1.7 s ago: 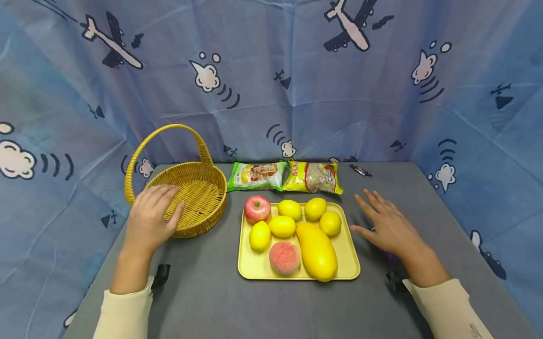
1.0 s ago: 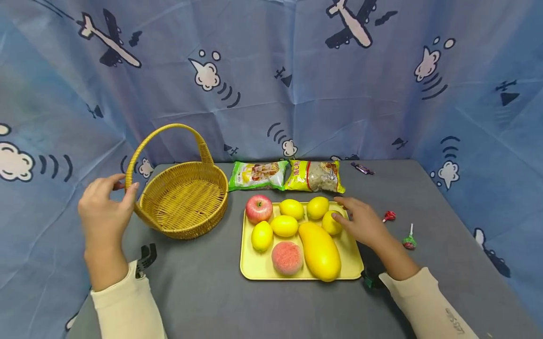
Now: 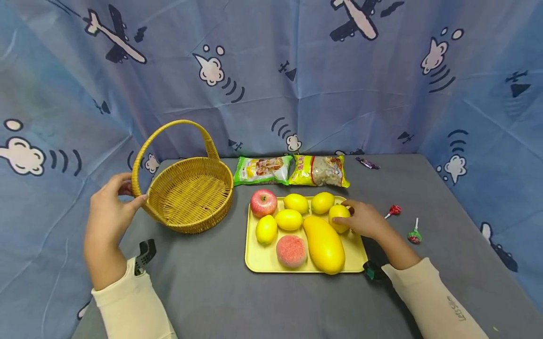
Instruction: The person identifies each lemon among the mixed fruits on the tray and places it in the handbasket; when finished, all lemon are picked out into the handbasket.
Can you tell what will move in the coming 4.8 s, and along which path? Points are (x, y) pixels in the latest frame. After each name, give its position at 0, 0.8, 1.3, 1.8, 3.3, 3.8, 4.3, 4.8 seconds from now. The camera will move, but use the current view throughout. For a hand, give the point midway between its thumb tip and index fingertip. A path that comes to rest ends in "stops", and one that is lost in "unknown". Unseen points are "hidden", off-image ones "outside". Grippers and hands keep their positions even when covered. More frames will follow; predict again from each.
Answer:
yellow lemon: (339, 218) (308, 191) (243, 192) (213, 193) (191, 191) stops
yellow lemon: (266, 230) (266, 230) (266, 230) (266, 230) (266, 230) (258, 237) (257, 239) (259, 232)
right hand: (347, 210) (315, 186) (253, 188) (222, 191) (273, 226) (269, 235) (268, 237) (269, 231)

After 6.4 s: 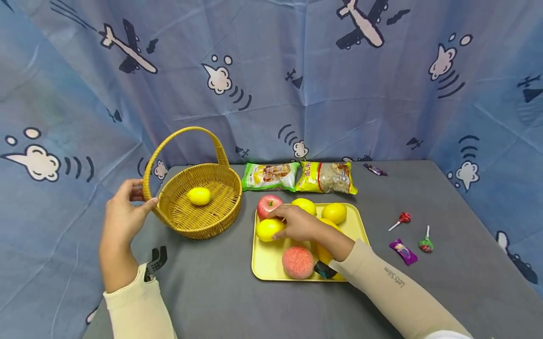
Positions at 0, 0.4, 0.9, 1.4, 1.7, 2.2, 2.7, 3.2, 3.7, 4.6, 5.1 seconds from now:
yellow lemon: (270, 230) (270, 230) (265, 239) (263, 242) (259, 234) (223, 204) (207, 209) (214, 213) stops
right hand: (279, 227) (278, 229) (276, 235) (270, 240) (266, 233) (231, 204) (216, 208) (229, 203) (278, 195) (302, 224) (301, 227)

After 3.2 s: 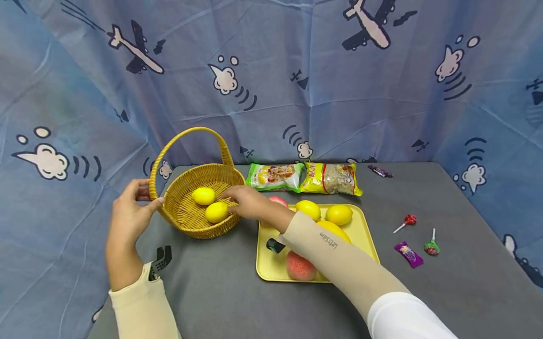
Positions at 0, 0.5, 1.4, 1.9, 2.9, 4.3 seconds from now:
yellow lemon: (303, 223) (303, 223) (298, 229) (297, 229) (294, 229) (290, 233)
large yellow mango: (336, 239) (336, 239) (336, 239) (336, 239) (337, 252) (335, 250)
right hand: (234, 203) (283, 196) (306, 224) (305, 228) (301, 228) (298, 231)

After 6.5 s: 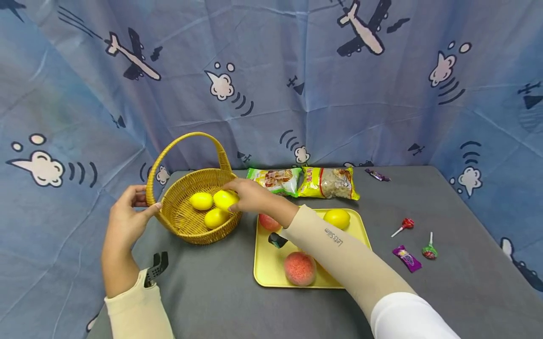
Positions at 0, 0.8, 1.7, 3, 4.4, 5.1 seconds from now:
yellow lemon: (337, 219) (337, 219) (337, 219) hidden (324, 226) (255, 198)
right hand: (235, 199) (262, 199) (297, 206) (299, 221) (332, 224) (263, 198)

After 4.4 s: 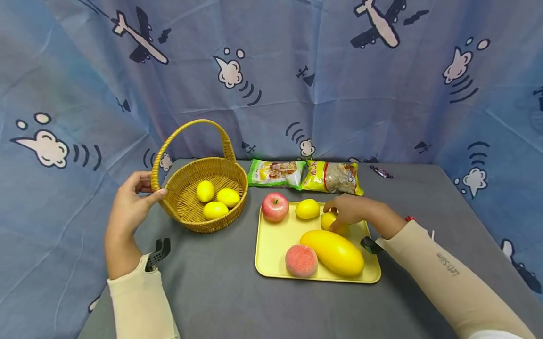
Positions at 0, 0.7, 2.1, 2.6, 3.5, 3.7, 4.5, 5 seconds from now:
yellow lemon: (330, 221) (262, 191) (228, 180) stops
yellow lemon: (308, 209) (308, 209) (308, 209) (308, 215) (287, 200) (273, 199) (236, 203) (224, 199)
right hand: (336, 220) (268, 191) (290, 195) (316, 215) (295, 201) (281, 199) (242, 203) (231, 198)

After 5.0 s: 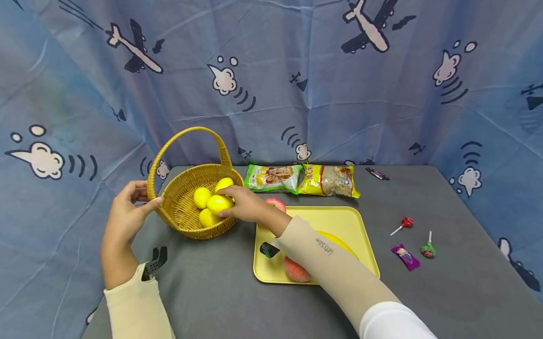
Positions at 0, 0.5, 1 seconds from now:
yellow lemon: (220, 204) (207, 208) (202, 204)
right hand: (227, 204) (215, 208) (214, 200)

